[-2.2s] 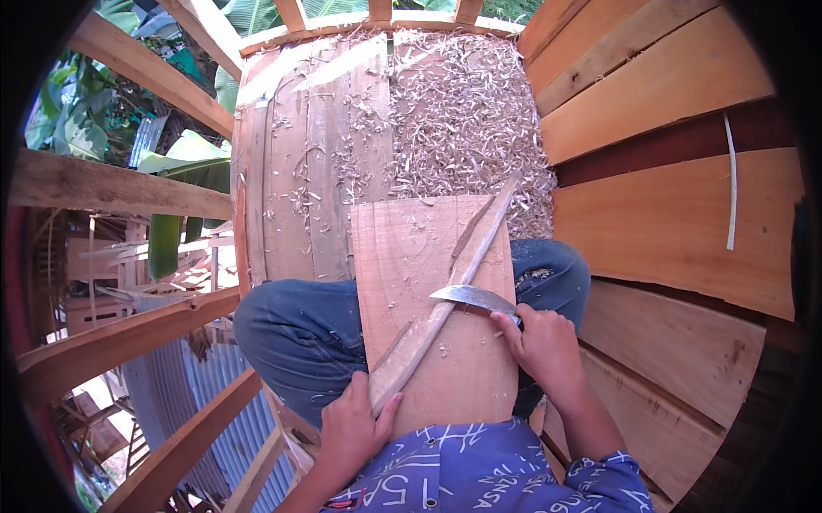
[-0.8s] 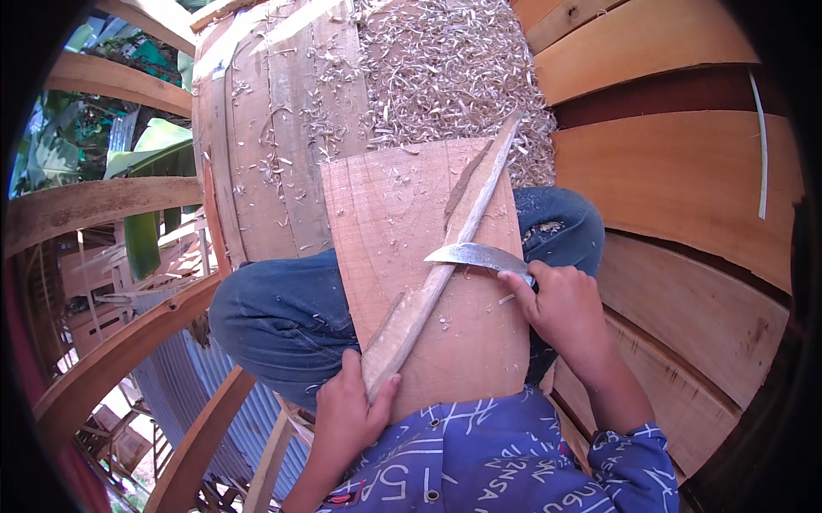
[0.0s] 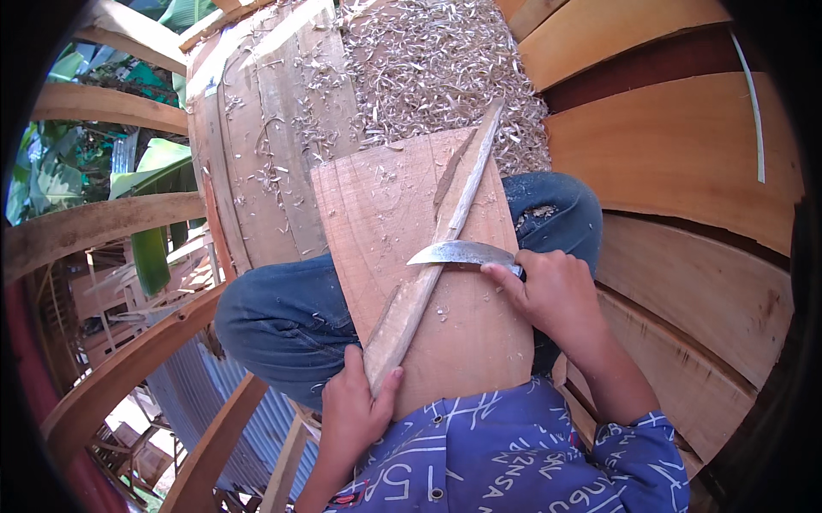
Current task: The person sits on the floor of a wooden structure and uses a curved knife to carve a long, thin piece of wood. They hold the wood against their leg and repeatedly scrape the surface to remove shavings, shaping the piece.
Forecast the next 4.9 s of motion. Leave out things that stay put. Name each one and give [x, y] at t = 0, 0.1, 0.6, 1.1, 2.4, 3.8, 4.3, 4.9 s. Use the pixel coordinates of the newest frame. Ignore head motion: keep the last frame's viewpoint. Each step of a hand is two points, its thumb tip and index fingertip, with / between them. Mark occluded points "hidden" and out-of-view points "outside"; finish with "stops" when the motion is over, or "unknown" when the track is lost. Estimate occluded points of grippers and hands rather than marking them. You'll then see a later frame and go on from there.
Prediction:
right hand: [487, 275]/[524, 285] [480, 285]/[518, 292] [491, 262]/[528, 277] [516, 219]/[546, 244] [471, 302]/[508, 302] [469, 302]/[510, 304] [480, 292]/[519, 296] [491, 283]/[534, 287]

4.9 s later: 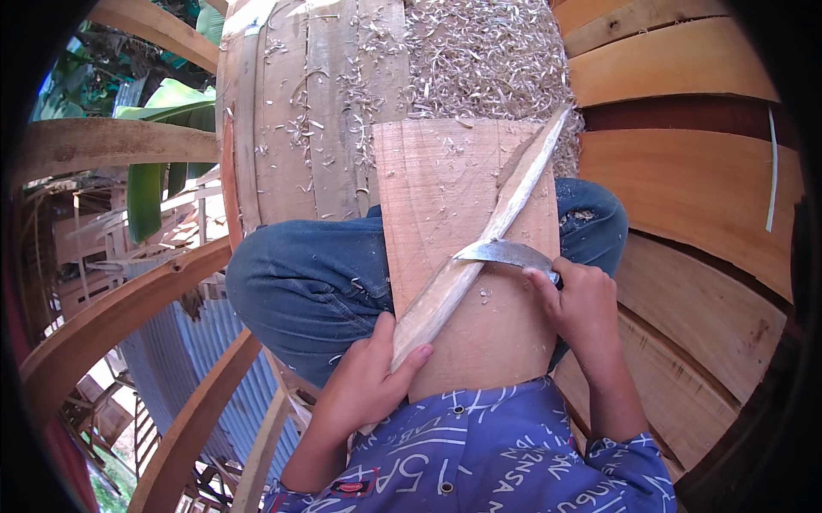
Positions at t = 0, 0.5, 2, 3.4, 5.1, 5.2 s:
left hand: [430, 346]/[396, 340] [425, 350]/[393, 343] [426, 353]/[392, 347] [427, 347]/[395, 340] [474, 329]/[450, 299] [474, 329]/[448, 299]
right hand: [526, 272]/[558, 283] [517, 282]/[548, 294] [581, 215]/[588, 220] [607, 171]/[621, 190] [525, 285]/[536, 280] [526, 285]/[539, 285]

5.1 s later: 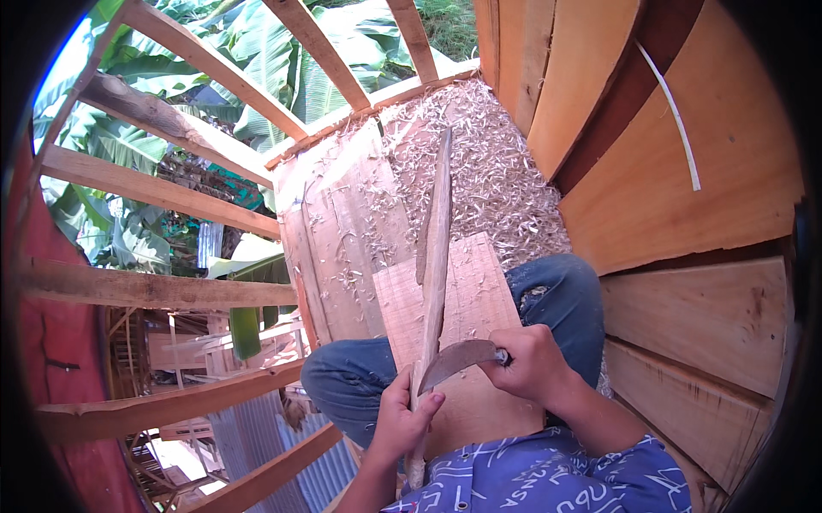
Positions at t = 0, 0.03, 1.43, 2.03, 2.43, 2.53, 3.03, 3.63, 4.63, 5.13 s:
left hand: [446, 394]/[437, 378] [446, 394]/[435, 377] [452, 409]/[426, 389] [457, 408]/[428, 397] [462, 414]/[432, 399] [464, 417]/[434, 402] [466, 416]/[432, 402] [469, 421]/[436, 412] [467, 425]/[439, 415] [454, 409]/[429, 407]
right hand: [474, 358]/[488, 354] [478, 358]/[493, 356] [485, 346]/[499, 347] [508, 332]/[523, 338] [508, 308]/[517, 318] [519, 289]/[529, 303] [524, 316]/[534, 319] [539, 309]/[554, 321] [565, 302]/[574, 313] [515, 347]/[527, 354]

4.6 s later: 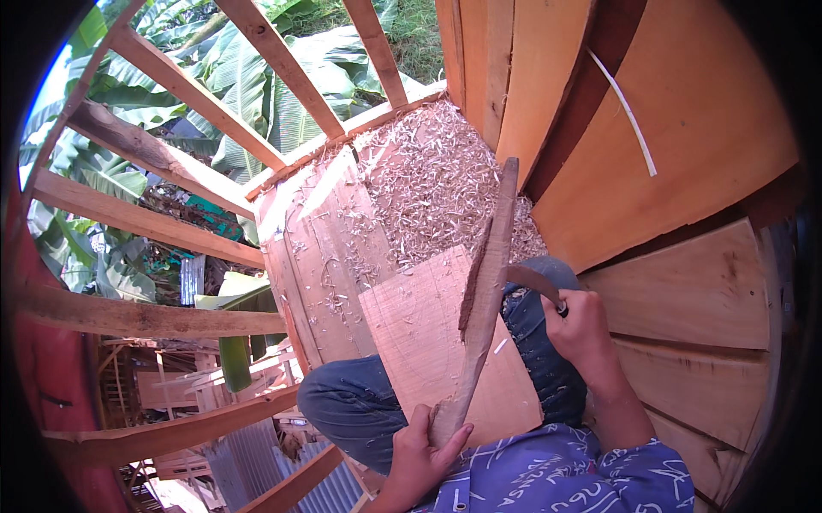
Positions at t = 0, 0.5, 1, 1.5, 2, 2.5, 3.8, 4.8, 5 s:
left hand: [467, 428]/[439, 421] [452, 413]/[428, 415] [462, 422]/[440, 419] [456, 411]/[434, 408] [452, 410]/[433, 406] [455, 408]/[439, 403] [446, 398]/[433, 395] [459, 424]/[440, 415] [461, 426]/[441, 418]
right hand: [547, 300]/[557, 309] [504, 348]/[516, 354] [540, 287]/[545, 293] [495, 331]/[500, 330] [527, 308]/[533, 310] [501, 313]/[502, 307] [494, 341]/[499, 343] [519, 271]/[529, 276] [528, 264]/[538, 269]

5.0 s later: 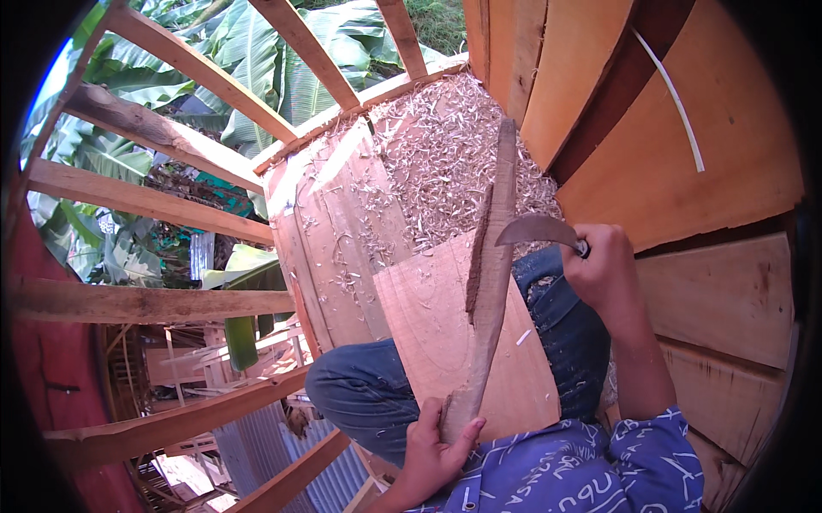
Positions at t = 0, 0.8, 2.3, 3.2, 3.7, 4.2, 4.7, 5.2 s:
left hand: [477, 421]/[456, 411] [477, 424]/[457, 411] [434, 462]/[428, 454] [432, 460]/[426, 456] [432, 458]/[426, 455] [427, 457]/[425, 455] [425, 460]/[426, 461] [424, 461]/[427, 462]
right hand: [558, 251]/[568, 257] [593, 212]/[601, 226] [489, 353]/[529, 348] [478, 342]/[519, 337] [497, 265]/[532, 271] [466, 327]/[506, 321] [474, 319]/[515, 317] [486, 285]/[525, 292]

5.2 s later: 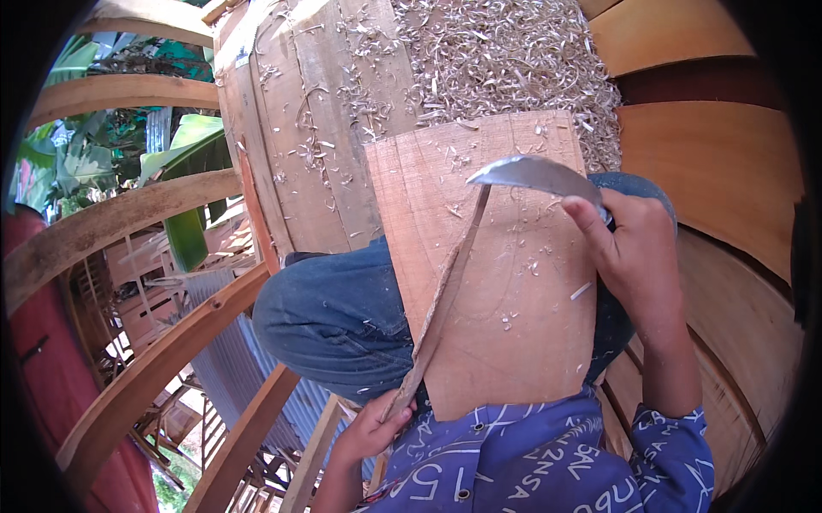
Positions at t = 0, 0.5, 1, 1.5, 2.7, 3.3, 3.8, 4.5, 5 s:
left hand: [409, 411]/[412, 410] [408, 413]/[413, 409] [405, 414]/[411, 411] [408, 414]/[413, 412] [425, 413]/[417, 398] [433, 411]/[420, 394] [435, 414]/[424, 395] [437, 420]/[424, 398] [439, 421]/[426, 398]
right hand: [555, 210]/[593, 231] [521, 225]/[571, 231] [491, 267]/[545, 260] [530, 249]/[578, 253] [537, 269]/[585, 271] [523, 253]/[578, 250] [541, 223]/[588, 223] [524, 226]/[575, 228] [537, 220]/[585, 230]

